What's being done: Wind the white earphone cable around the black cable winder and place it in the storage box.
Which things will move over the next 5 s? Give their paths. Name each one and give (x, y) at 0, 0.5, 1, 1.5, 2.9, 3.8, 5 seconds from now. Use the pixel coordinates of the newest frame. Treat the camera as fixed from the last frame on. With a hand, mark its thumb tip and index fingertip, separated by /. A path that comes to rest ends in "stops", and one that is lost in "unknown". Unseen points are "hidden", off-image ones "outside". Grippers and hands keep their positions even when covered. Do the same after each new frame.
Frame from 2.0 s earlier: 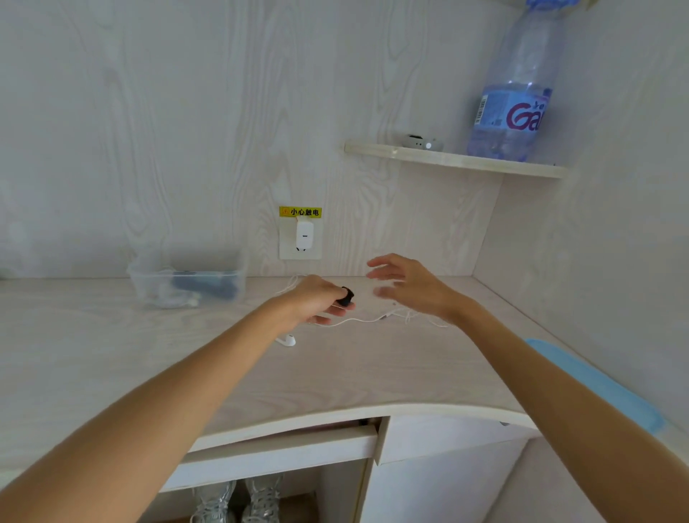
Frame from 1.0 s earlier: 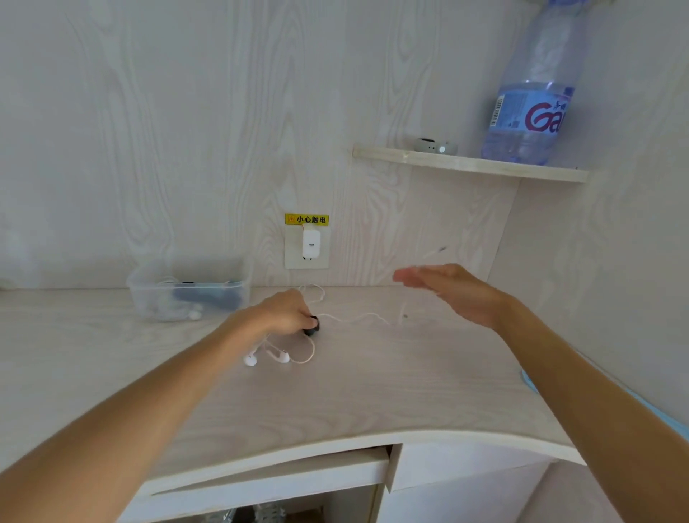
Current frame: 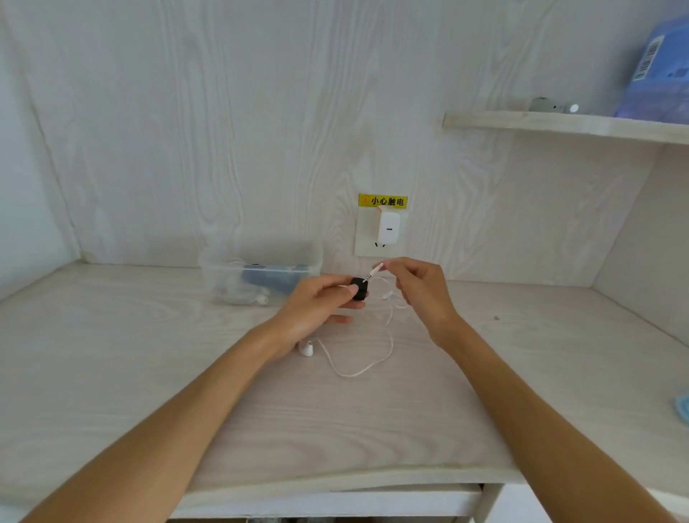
black cable winder: (360, 288) (363, 282) (361, 276) (368, 278) (376, 304) (330, 254) (349, 264)
white wired earphones: (371, 340) (360, 344) (358, 342) (354, 340) (359, 341) (340, 321) (347, 352)
left hand: (354, 286)/(364, 280) (364, 283)/(370, 279) (356, 283)/(367, 276) (355, 298)/(369, 288) (374, 309)/(392, 308) (338, 268)/(347, 255) (359, 278)/(368, 258)
right hand: (388, 263)/(374, 267) (376, 266)/(356, 270) (365, 282)/(349, 272) (374, 275)/(362, 274) (379, 279)/(371, 275) (360, 302)/(367, 330) (357, 287)/(349, 305)

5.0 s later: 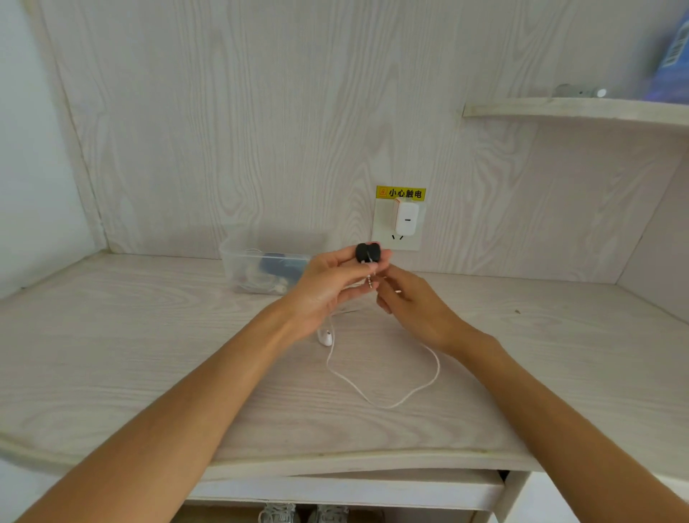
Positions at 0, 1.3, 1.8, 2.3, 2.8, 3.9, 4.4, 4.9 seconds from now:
black cable winder: (368, 252) (394, 282) (359, 260) (385, 289) (391, 272) (393, 294) (357, 246) (386, 298)
white wired earphones: (366, 340) (383, 327) (364, 319) (376, 321) (382, 313) (392, 297) (354, 282) (393, 298)
left hand: (378, 266)/(387, 247) (394, 295)/(416, 283) (363, 268)/(377, 247) (391, 303)/(404, 285) (393, 288)/(413, 269) (397, 308)/(411, 293) (363, 257)/(374, 242) (394, 310)/(400, 300)
right hand: (376, 275)/(369, 293) (390, 255)/(392, 275) (368, 285)/(354, 297) (393, 264)/(406, 287) (391, 274)/(389, 287) (418, 242)/(415, 262) (368, 281)/(369, 307) (420, 235)/(431, 254)

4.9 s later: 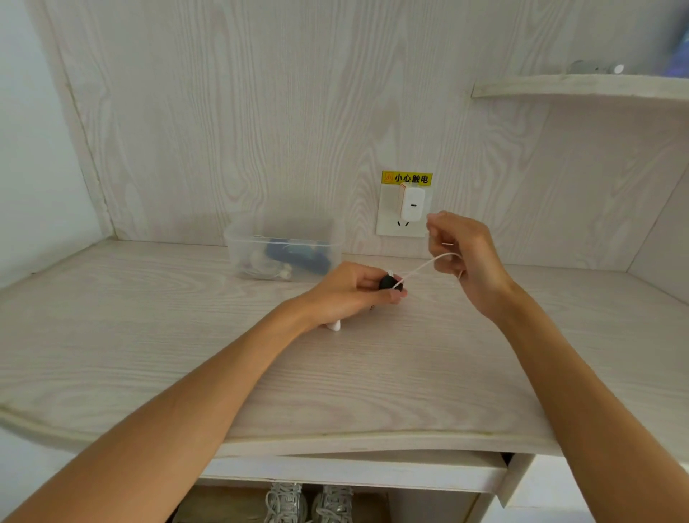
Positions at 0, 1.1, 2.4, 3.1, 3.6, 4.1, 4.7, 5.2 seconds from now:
black cable winder: (391, 284) (383, 240) (376, 245) (380, 265) (381, 270) (356, 234) (383, 239) (379, 259)
white wired earphones: (398, 284) (383, 266) (372, 275) (377, 282) (380, 291) (364, 285) (380, 267) (375, 291)
left hand: (399, 295)/(405, 285) (386, 253)/(402, 235) (382, 255)/(394, 238) (399, 285)/(396, 268) (403, 284)/(405, 273) (368, 257)/(376, 232) (385, 239)/(404, 239) (377, 272)/(391, 275)
right hand: (426, 219)/(437, 238) (386, 258)/(392, 291) (375, 266)/(376, 294) (401, 249)/(389, 244) (392, 251)/(383, 250) (396, 242)/(393, 243) (398, 254)/(392, 241) (379, 272)/(371, 281)

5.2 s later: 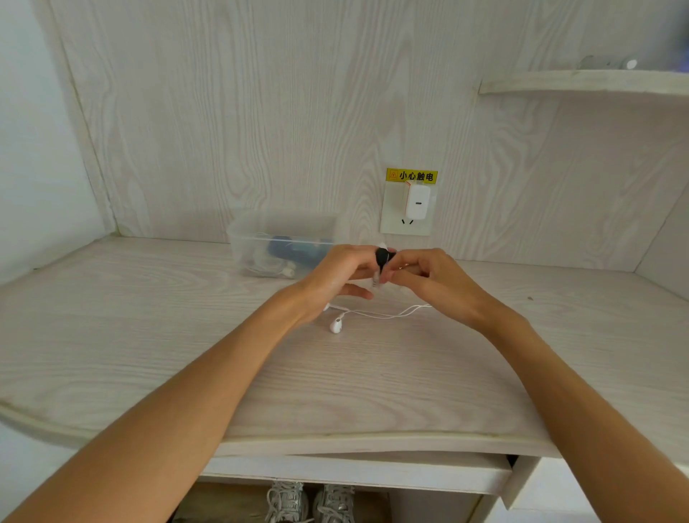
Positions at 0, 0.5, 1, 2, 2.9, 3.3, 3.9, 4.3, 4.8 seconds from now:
black cable winder: (383, 257) (399, 268) (403, 277) (365, 231) (409, 286) (396, 248) (367, 236) (381, 254) (387, 274)
white wired earphones: (379, 289) (393, 304) (393, 303) (376, 288) (418, 300) (396, 267) (371, 249) (389, 274) (397, 282)
left hand: (381, 271)/(395, 273) (401, 277)/(415, 266) (406, 289)/(420, 274) (368, 257)/(383, 230) (410, 303)/(429, 290) (402, 261)/(419, 252) (372, 263)/(386, 235) (386, 277)/(395, 250) (392, 289)/(405, 282)
right hand: (384, 270)/(375, 279) (413, 247)/(407, 237) (412, 240)/(410, 225) (380, 265)/(368, 278) (399, 247)/(430, 273) (400, 255)/(409, 280) (384, 267)/(391, 292) (389, 271)/(393, 299) (392, 273)/(394, 288)

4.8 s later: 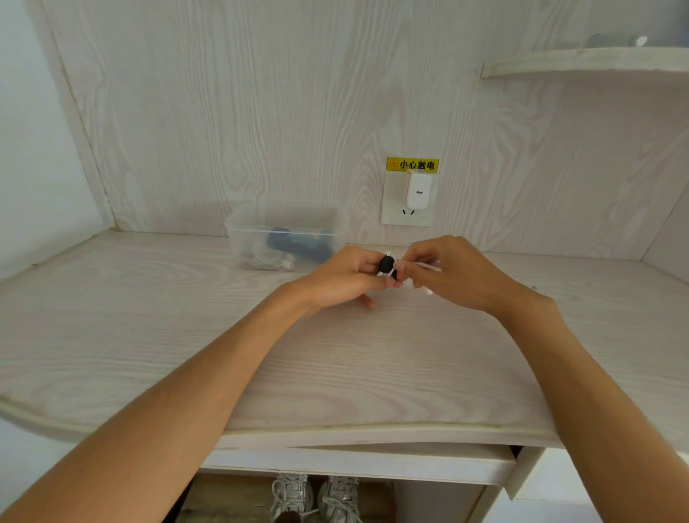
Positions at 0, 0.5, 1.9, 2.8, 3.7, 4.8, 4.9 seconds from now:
black cable winder: (388, 265) (396, 290) (387, 248) (372, 265) (350, 269) (376, 222) (368, 220)
white wired earphones: (398, 273) (397, 288) (386, 266) (380, 275) (355, 280) (377, 242) (367, 242)
left hand: (393, 280)/(407, 272) (400, 308)/(417, 293) (383, 246)/(406, 246) (368, 249)/(393, 260) (352, 232)/(365, 266) (366, 214)/(373, 225) (358, 210)/(365, 221)
right hand: (393, 264)/(394, 279) (394, 272)/(414, 289) (381, 249)/(390, 244) (391, 260)/(367, 253) (370, 275)/(367, 275) (384, 218)/(355, 234) (370, 217)/(344, 235)

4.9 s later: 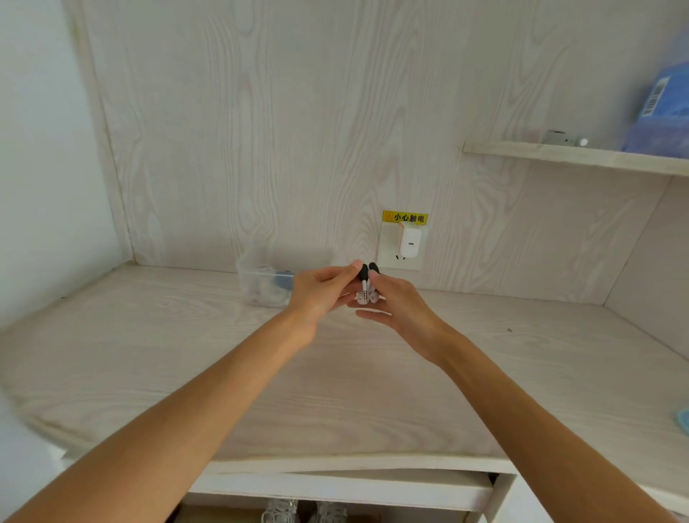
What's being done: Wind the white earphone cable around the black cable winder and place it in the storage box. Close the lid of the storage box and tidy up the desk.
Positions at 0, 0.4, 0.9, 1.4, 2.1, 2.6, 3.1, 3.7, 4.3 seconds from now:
black cable winder: (368, 271) (369, 242) (390, 243) (347, 290) (351, 293) (351, 293) (351, 293) (351, 293) hidden
white wired earphones: (367, 291) (363, 259) (397, 260) (353, 290) (363, 299) (363, 299) (363, 299) (363, 299) hidden
clear plastic storage box: (278, 280) (278, 280) (344, 309) (356, 316) stops
light blue box lid: (683, 421) (683, 421) (683, 421) (683, 421) (683, 421) (683, 421) (647, 428) (477, 282) (351, 280)
left hand: (360, 263)/(365, 271) (248, 244)/(252, 233) (310, 300)/(304, 280) (346, 288)/(349, 278) (345, 268)/(355, 269) (612, 372)/(604, 368) (646, 406)/(620, 397) (457, 268)/(471, 245) (279, 275)/(306, 266)
right hand: (370, 269)/(346, 282) (372, 247)/(368, 268) (393, 245)/(385, 263) (345, 291)/(357, 288) (398, 271)/(396, 278) outside/(673, 390) outside (503, 281)/(535, 238) (407, 292)/(380, 274)

